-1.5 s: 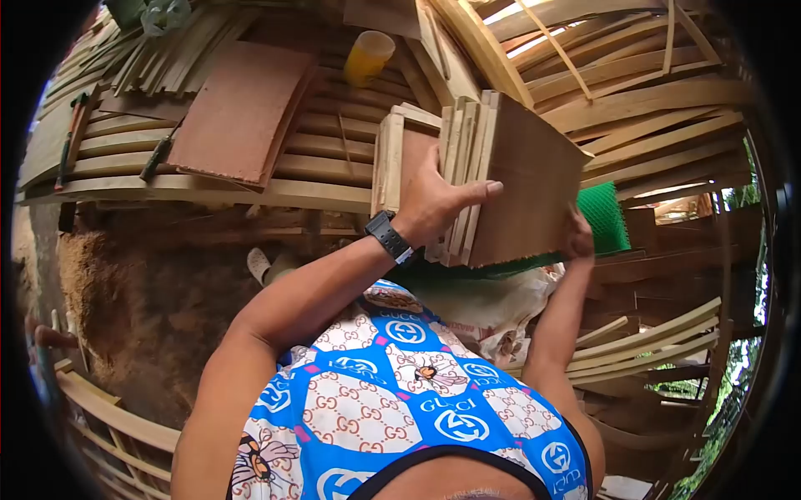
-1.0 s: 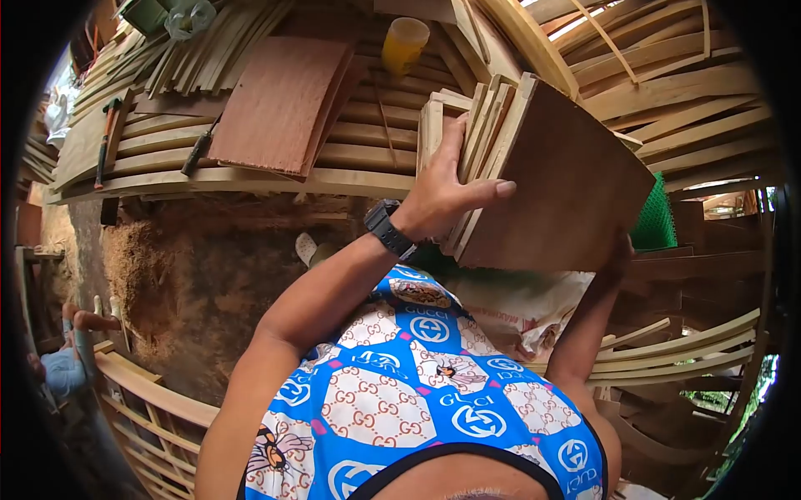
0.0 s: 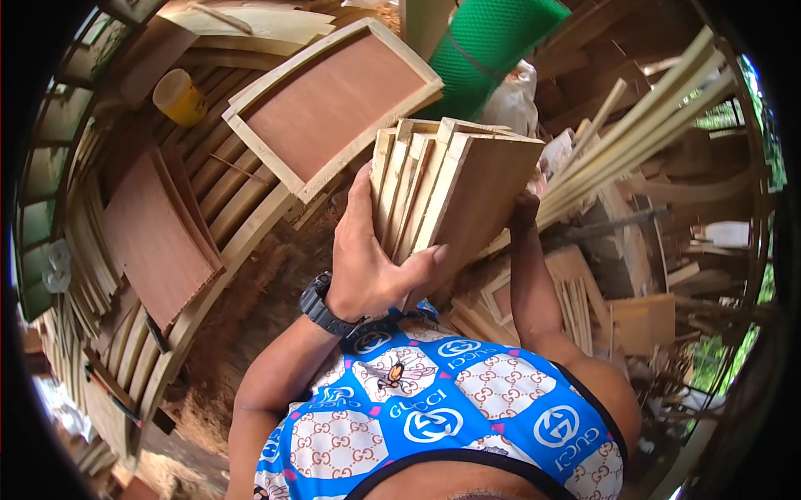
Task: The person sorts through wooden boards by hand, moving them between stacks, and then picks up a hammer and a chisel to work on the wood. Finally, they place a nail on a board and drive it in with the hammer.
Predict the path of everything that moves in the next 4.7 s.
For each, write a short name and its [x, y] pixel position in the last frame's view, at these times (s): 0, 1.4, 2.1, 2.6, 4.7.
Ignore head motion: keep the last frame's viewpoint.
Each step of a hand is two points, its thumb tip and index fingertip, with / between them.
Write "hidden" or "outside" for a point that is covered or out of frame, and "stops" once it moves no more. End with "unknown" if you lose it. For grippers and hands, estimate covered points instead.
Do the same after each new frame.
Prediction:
stack of tan framed plywood panels: [463, 200] [337, 215] [308, 68] [309, 73] [179, 140]
left hand: [437, 256]/[381, 160] [229, 219]/[239, 211] [210, 76]/[212, 69] [198, 84]/[197, 77] [134, 209]/[122, 190]
right hand: [513, 177]/[500, 162] [436, 214]/[420, 192] [369, 70]/[375, 66] [368, 78]/[400, 80] [241, 208]/[268, 137]

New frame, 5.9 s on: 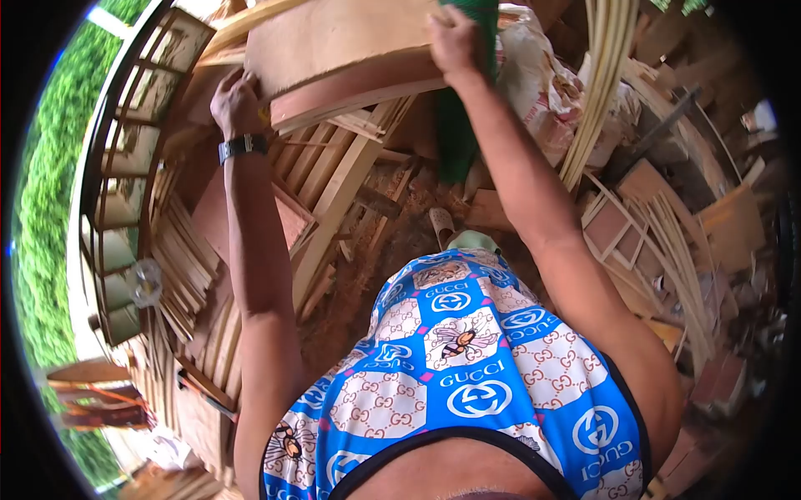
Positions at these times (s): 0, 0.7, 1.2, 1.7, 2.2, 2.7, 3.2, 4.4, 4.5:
stack of tan framed plywood panels: [344, 37] [490, 67] [511, 81] [472, 64] [453, 75] [486, 77] [482, 88] [429, 72] [426, 75]
reddish framed plywood panels: [357, 90] [333, 70] [319, 81] [214, 211] [231, 248] [238, 246] [238, 245] [235, 251] [235, 251]
left hand: [251, 74]/[245, 68] [272, 93]/[265, 105] [252, 112]/[260, 110] [208, 287]/[214, 269] [232, 305]/[233, 294] [241, 303]/[245, 292] [240, 308]/[239, 288] [366, 212]/[383, 218] [376, 216]/[391, 223]
right hand: [428, 16]/[436, 16] [577, 121]/[553, 104] [592, 143]/[575, 124] [550, 108]/[532, 95] [537, 111]/[524, 98] [552, 124]/[539, 109] [544, 128]/[528, 115] [504, 88]/[490, 80] [497, 82]/[483, 77]

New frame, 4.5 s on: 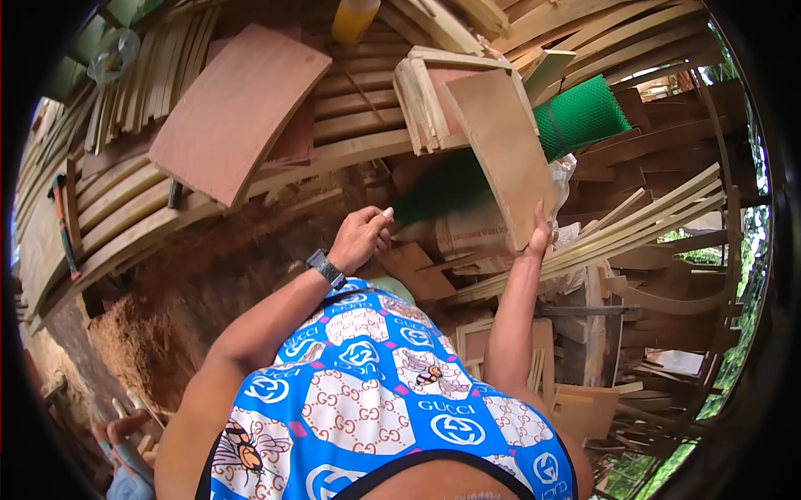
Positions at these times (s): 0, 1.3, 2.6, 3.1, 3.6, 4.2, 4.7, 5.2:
stack of tan framed plywood panels: [503, 152] [484, 106] [471, 90] [469, 92] [476, 77] [463, 85] [465, 86] [495, 83]
left hand: [389, 210]/[390, 224] [427, 137]/[412, 108] [466, 156]/[394, 99] [452, 156]/[383, 102] [467, 134]/[394, 79] [417, 90]/[392, 83] [425, 109]/[378, 89] [459, 93]/[426, 92]
right hand: [542, 203]/[531, 189] [569, 118]/[548, 112] [541, 92]/[523, 92] [546, 94]/[526, 90] [547, 91]/[529, 86] [539, 90]/[522, 82] [542, 92]/[521, 88] [565, 88]/[541, 78]

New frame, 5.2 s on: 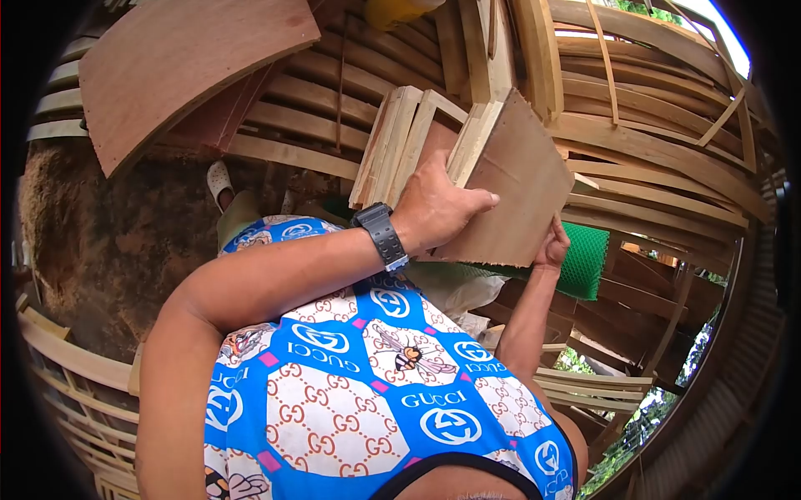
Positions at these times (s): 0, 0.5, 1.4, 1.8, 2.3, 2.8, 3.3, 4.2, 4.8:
stack of tan framed plywood panels: [511, 185] [493, 176] [491, 174] [491, 173] [489, 172] [490, 170] [486, 171] [511, 170] [535, 160]
left hand: [490, 193]/[460, 163] [470, 191]/[431, 167] [460, 190]/[409, 150] [458, 190]/[408, 149] [458, 187]/[409, 146] [461, 183]/[416, 146] [456, 183]/[415, 149] [485, 182]/[446, 135] [378, 175]/[388, 181]
right hand: [557, 217]/[544, 196] [546, 196]/[528, 184] [546, 194]/[528, 181] [544, 192]/[528, 179] [544, 193]/[527, 179] [542, 191]/[524, 178] [542, 187]/[520, 175] [555, 191]/[536, 182] [571, 183]/[555, 172]

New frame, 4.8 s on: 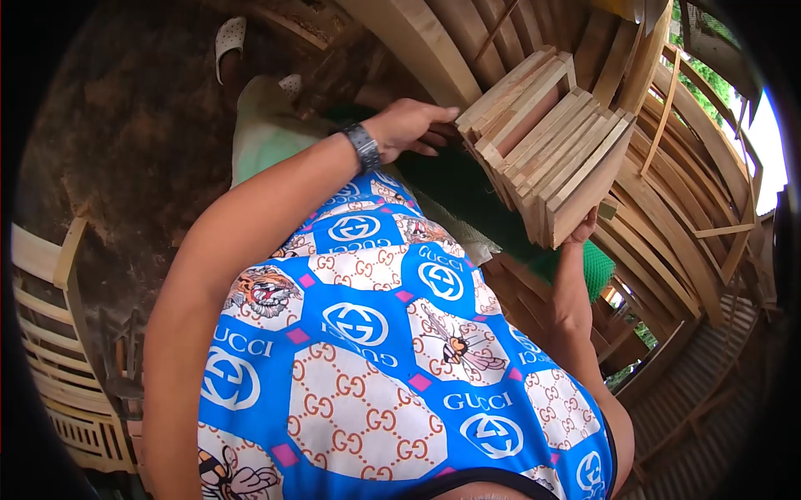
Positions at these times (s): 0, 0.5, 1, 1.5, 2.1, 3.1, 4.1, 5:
stack of tan framed plywood panels: [573, 169] [586, 171] [587, 168] [582, 166] [580, 166] [568, 167] [526, 148] [551, 161]
left hand: [452, 109]/[452, 119] [482, 102]/[487, 123] [467, 100]/[477, 122] [478, 109]/[477, 134] [481, 97]/[479, 135] [503, 134]/[476, 141] [440, 105]/[415, 103] [602, 157]/[578, 124]
right hand: [595, 208]/[582, 188] [599, 205]/[588, 186] [599, 205]/[587, 183] [598, 203]/[586, 181] [597, 202]/[585, 182] [596, 204]/[581, 180] [579, 198]/[567, 172] [569, 203]/[562, 182]

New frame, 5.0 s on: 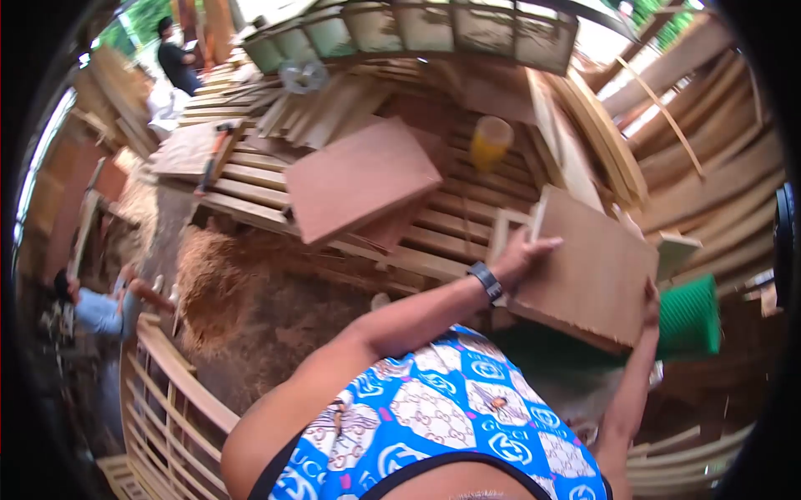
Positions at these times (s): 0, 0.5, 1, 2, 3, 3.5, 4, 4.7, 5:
stack of tan framed plywood panels: [586, 269] [560, 289] [549, 290] [551, 281] [549, 262] [577, 267] [621, 269] stops
reddish framed plywood panels: [363, 179] [363, 179] [363, 179] [363, 179] [363, 179] [363, 179] [363, 179] [409, 189] [484, 186]
left hand: [555, 239]/[550, 235] [528, 261]/[524, 227] [518, 261]/[516, 228] [447, 250]/[457, 252] [489, 230]/[501, 239] [519, 220]/[527, 234] [451, 211]/[453, 210] [355, 223]/[359, 225] [406, 221]/[414, 214]
right hand: [649, 279]/[635, 270] [639, 311]/[622, 297] [628, 328]/[618, 311] [603, 282]/[587, 272] [615, 263]/[595, 274] [634, 282]/[608, 279] [670, 279]/[653, 275] [467, 166]/[470, 181] [561, 192]/[567, 191]

